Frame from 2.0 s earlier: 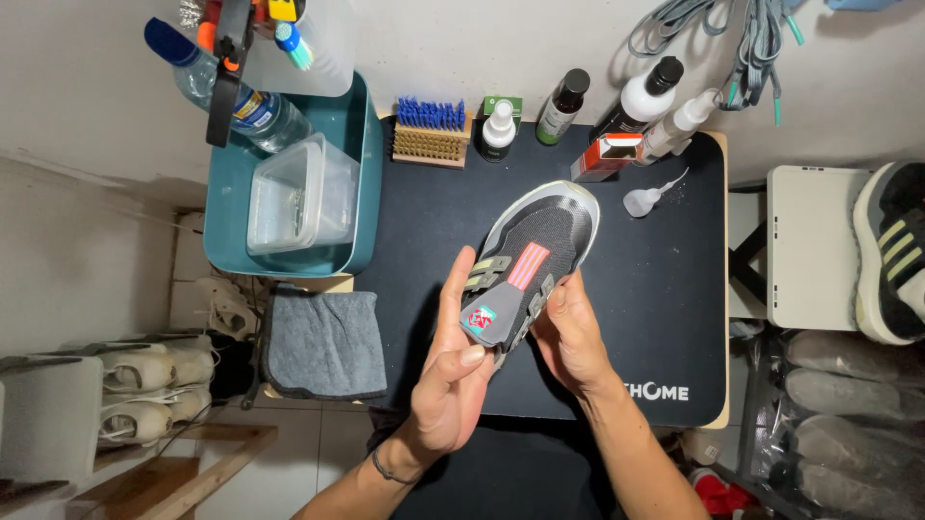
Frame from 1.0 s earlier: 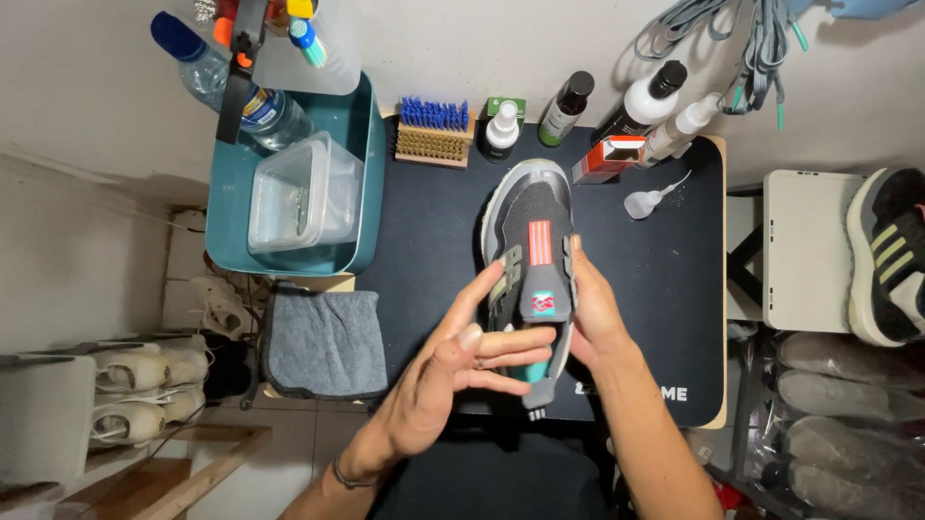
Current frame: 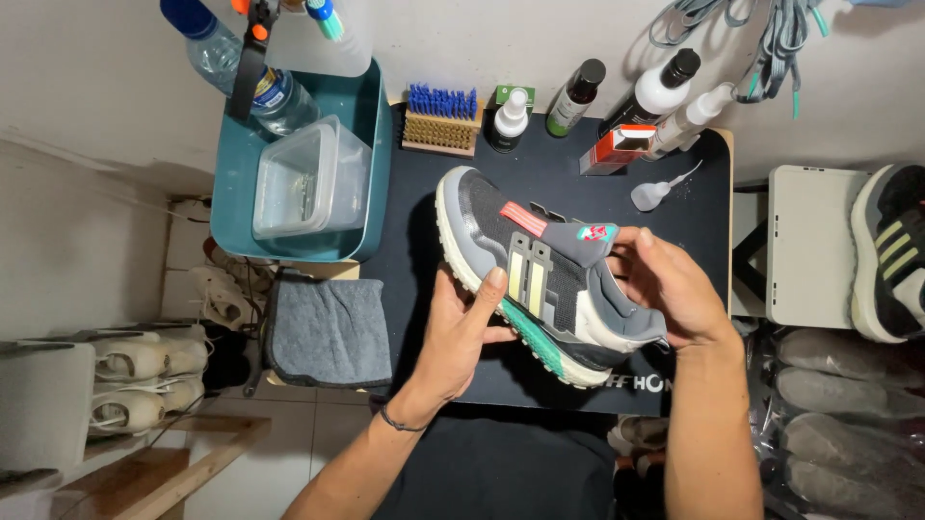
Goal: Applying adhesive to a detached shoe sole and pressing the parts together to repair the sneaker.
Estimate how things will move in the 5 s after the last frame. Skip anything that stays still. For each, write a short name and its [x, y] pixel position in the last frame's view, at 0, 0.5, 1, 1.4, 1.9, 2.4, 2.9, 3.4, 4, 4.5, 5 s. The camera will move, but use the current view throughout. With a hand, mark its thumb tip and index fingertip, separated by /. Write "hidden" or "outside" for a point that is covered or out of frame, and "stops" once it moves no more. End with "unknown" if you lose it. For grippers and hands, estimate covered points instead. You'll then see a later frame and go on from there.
gray and black sneaker with teal and white sole: [542, 282] [540, 279] [545, 270] [553, 293] [545, 301] [543, 284] [541, 309] [539, 289] [546, 289] stops
left hand: [502, 267]/[473, 242] [502, 264]/[475, 249] [525, 372]/[530, 396] [531, 326]/[479, 233] [551, 338]/[509, 249] [561, 306]/[488, 233] [509, 303]/[454, 249] [538, 281]/[519, 247] [558, 289]/[551, 264] [546, 283]/[532, 257] [545, 306]/[543, 267]
right hand: [642, 233]/[600, 240] [614, 315]/[616, 231] [634, 259]/[614, 223] [617, 253]/[602, 217] [618, 217]/[594, 225] [574, 261]/[588, 205] [575, 290]/[578, 233] [564, 257]/[557, 210] [567, 261]/[574, 200] [569, 260]/[575, 200] [574, 266]/[576, 201]

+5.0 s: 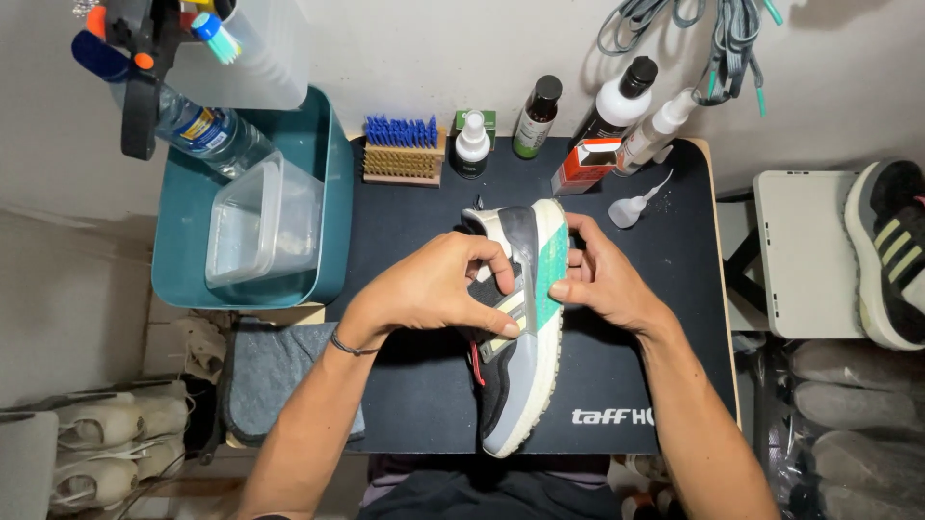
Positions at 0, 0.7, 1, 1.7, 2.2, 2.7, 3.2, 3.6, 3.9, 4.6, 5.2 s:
left hand: [512, 341]/[508, 297] [505, 314]/[498, 310] [502, 307]/[495, 310] [506, 302]/[497, 306] [507, 302]/[495, 308] [507, 304]/[496, 310] [506, 305]/[498, 311] [508, 304]/[496, 310] [514, 311]/[499, 317] [521, 312]/[504, 318] [523, 310]/[505, 320]
right hand: [548, 292]/[545, 222] [547, 294]/[550, 223] [545, 293]/[549, 221] [544, 299]/[550, 218] [545, 297]/[548, 216] [544, 298]/[546, 218] [546, 297]/[547, 219] [543, 299]/[548, 220] [540, 297]/[555, 214] [547, 296]/[570, 214] [543, 295]/[568, 215]

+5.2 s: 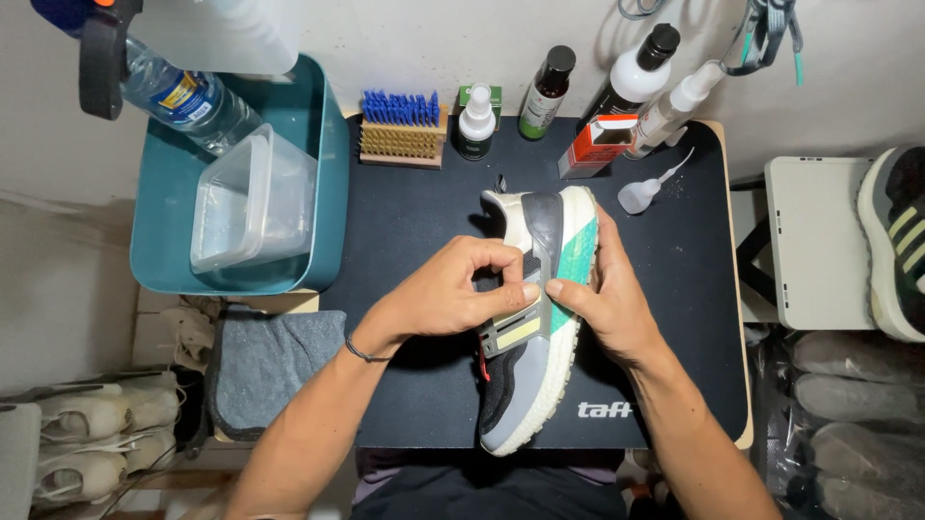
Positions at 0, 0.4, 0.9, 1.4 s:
right hand: [554, 281]/[580, 197] [553, 291]/[575, 198] [594, 240]/[571, 206] [649, 215]/[680, 200]

